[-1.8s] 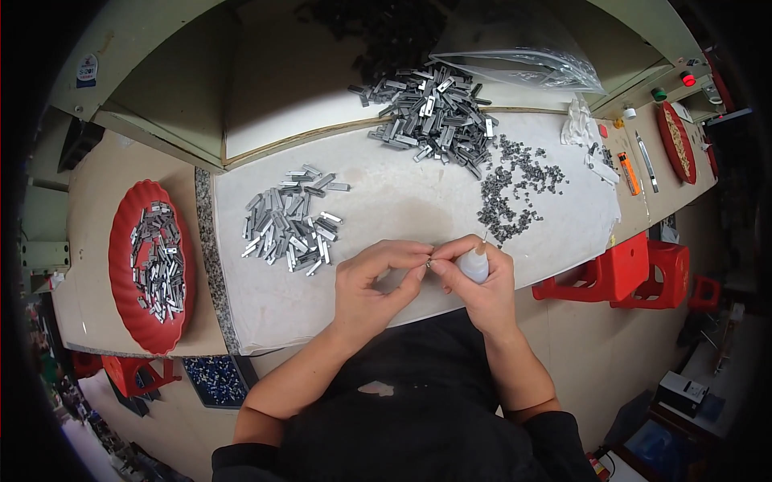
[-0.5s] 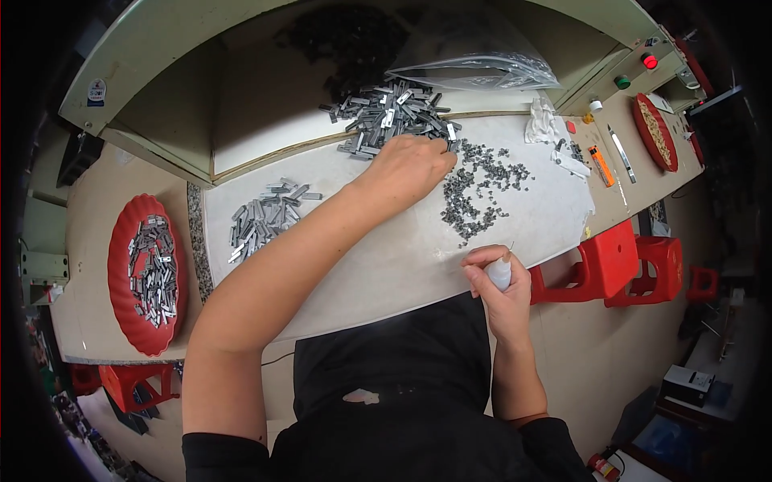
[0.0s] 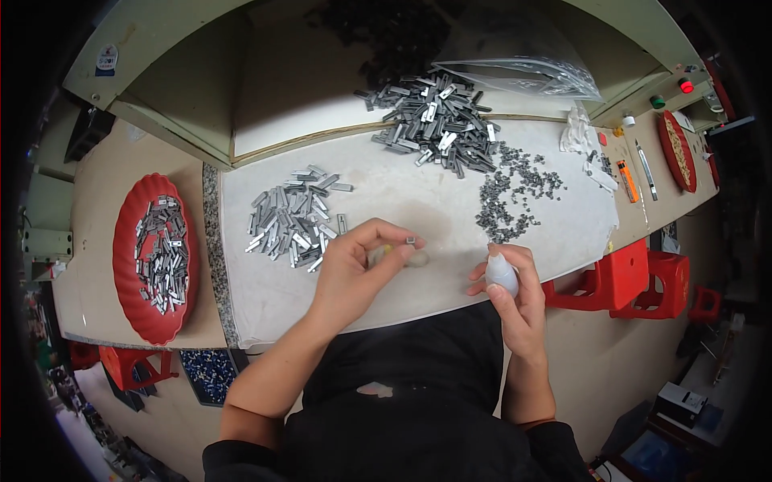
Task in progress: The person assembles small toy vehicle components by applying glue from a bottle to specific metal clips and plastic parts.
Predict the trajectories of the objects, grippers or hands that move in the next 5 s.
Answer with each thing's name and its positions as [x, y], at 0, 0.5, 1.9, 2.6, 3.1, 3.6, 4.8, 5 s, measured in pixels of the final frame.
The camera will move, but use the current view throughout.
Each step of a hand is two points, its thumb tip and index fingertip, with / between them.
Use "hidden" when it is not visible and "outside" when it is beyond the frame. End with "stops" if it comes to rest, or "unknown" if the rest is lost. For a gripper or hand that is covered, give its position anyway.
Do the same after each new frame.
small white glue bottle: [501, 274] [504, 286] [557, 162] [539, 152] [518, 218] [467, 265] stops
gray metal clip: [410, 241] [416, 261] [405, 262] [409, 262] [415, 260] stops
tiny dark plastic part: hidden hidden hidden hidden [477, 218] [426, 262] [424, 253] hidden
left hand: [410, 253]/[416, 238] [414, 272]/[420, 254] [408, 270]/[412, 254] [411, 272]/[416, 256] [414, 270]/[418, 252] [418, 272]/[423, 252] [409, 261]/[416, 246] [411, 264]/[417, 249]
right hand: [490, 284]/[496, 256] [485, 300]/[516, 275] [545, 164]/[548, 159] [530, 156]/[533, 148] [486, 220]/[488, 212] [438, 268]/[436, 256] [432, 259]/[435, 251] [427, 261]/[426, 256]

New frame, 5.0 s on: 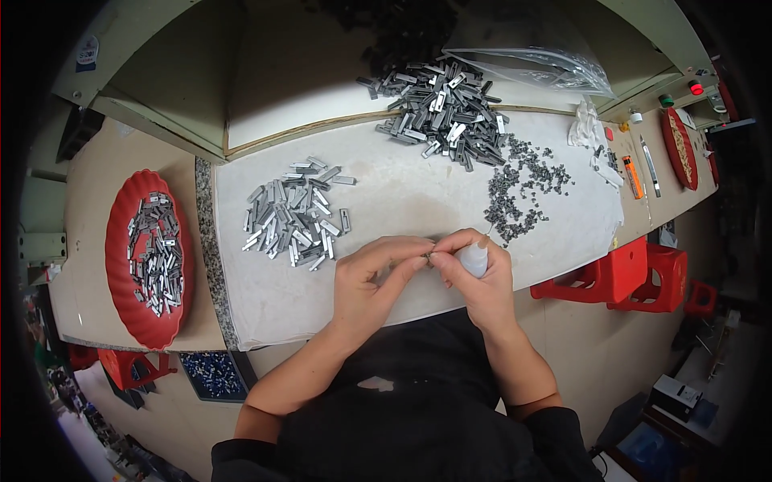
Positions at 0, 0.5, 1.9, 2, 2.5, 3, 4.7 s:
small white glue bottle: [473, 258] [469, 255] [477, 269] [477, 268] [476, 265] [504, 272] [580, 172]
gray metal clip: [427, 254] hidden [362, 225] stops
gray metal clip: hidden hidden [431, 267] [431, 269] [433, 282] [405, 252] [409, 256]
left hand: [419, 261]/[425, 246] [412, 267]/[422, 254] [423, 276]/[425, 259] [424, 281]/[425, 260] [433, 290]/[433, 266] [408, 265]/[411, 243] [410, 265]/[415, 248]
right hand: [435, 257]/[434, 252] [432, 261]/[433, 260] [441, 264]/[442, 242] [437, 268]/[438, 250] [450, 261]/[448, 259] [497, 287]/[505, 248] [568, 169]/[571, 164]

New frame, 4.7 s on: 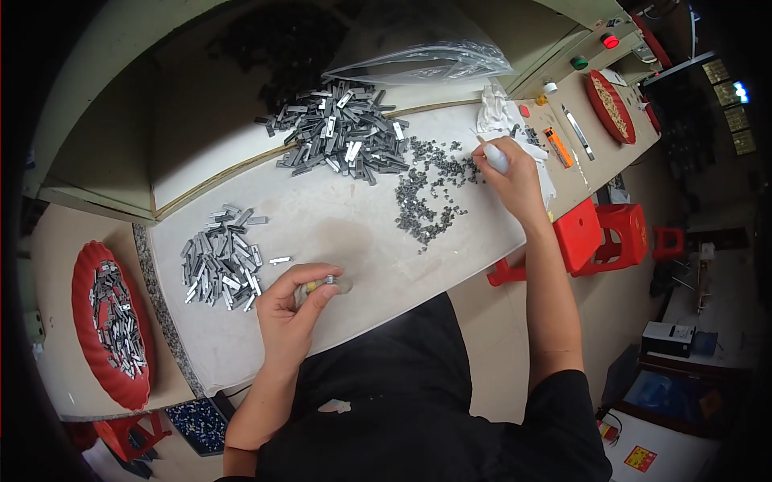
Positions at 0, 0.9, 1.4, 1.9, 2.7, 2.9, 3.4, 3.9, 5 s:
small white glue bottle: [495, 157] [486, 154] [494, 156] [499, 161] [398, 274] [398, 274] [397, 275] [394, 289] [387, 276]
gray metal clip: [329, 280] hidden hidden hidden [353, 279] [354, 279] [355, 279] [352, 279] [343, 281]
right hand: [482, 157]/[485, 151] [475, 160]/[481, 153] [482, 163]/[487, 156] [486, 168]/[493, 161] [374, 287]/[370, 273] [373, 287]/[371, 272] [375, 287]/[370, 273] [365, 283]/[365, 275] [349, 283]/[350, 277]

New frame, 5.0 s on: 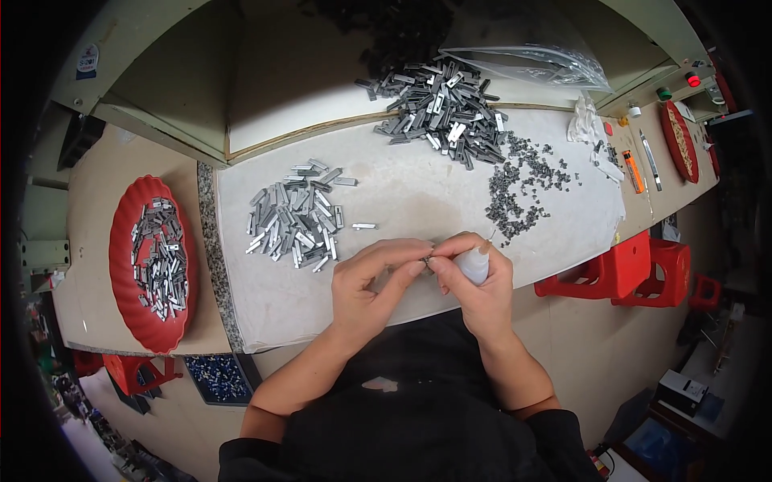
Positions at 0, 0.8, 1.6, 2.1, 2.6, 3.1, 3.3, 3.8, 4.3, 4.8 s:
small white glue bottle: [473, 263] [475, 260] [479, 264] [480, 262] [471, 268] [470, 270] [489, 263] [503, 272] [477, 253] [472, 257]
gray metal clip: [427, 259] [428, 258] [435, 260] [432, 259] [427, 261] [426, 261] [416, 244] [410, 235] [427, 257] [426, 275]
tiny dark plastic part: [431, 255] hidden hidden [436, 255] [428, 250] [420, 245] [416, 243] [412, 227] [430, 253] hidden
left hand: [415, 263]/[421, 250] [417, 266]/[423, 252] [418, 268]/[425, 259] [418, 264]/[424, 251] [417, 267]/[422, 252] [415, 268]/[421, 257] [408, 256]/[416, 241] [403, 234]/[410, 219] [416, 258]/[424, 246] [415, 273]/[420, 264]
right hand: [433, 262]/[435, 256] [435, 260]/[437, 258] [443, 265]/[446, 263] [441, 262]/[443, 255] [435, 266]/[436, 259] [432, 266]/[434, 263] [451, 259]/[453, 253] [467, 269]/[469, 262] [441, 255]/[437, 252] [437, 270]/[434, 270]

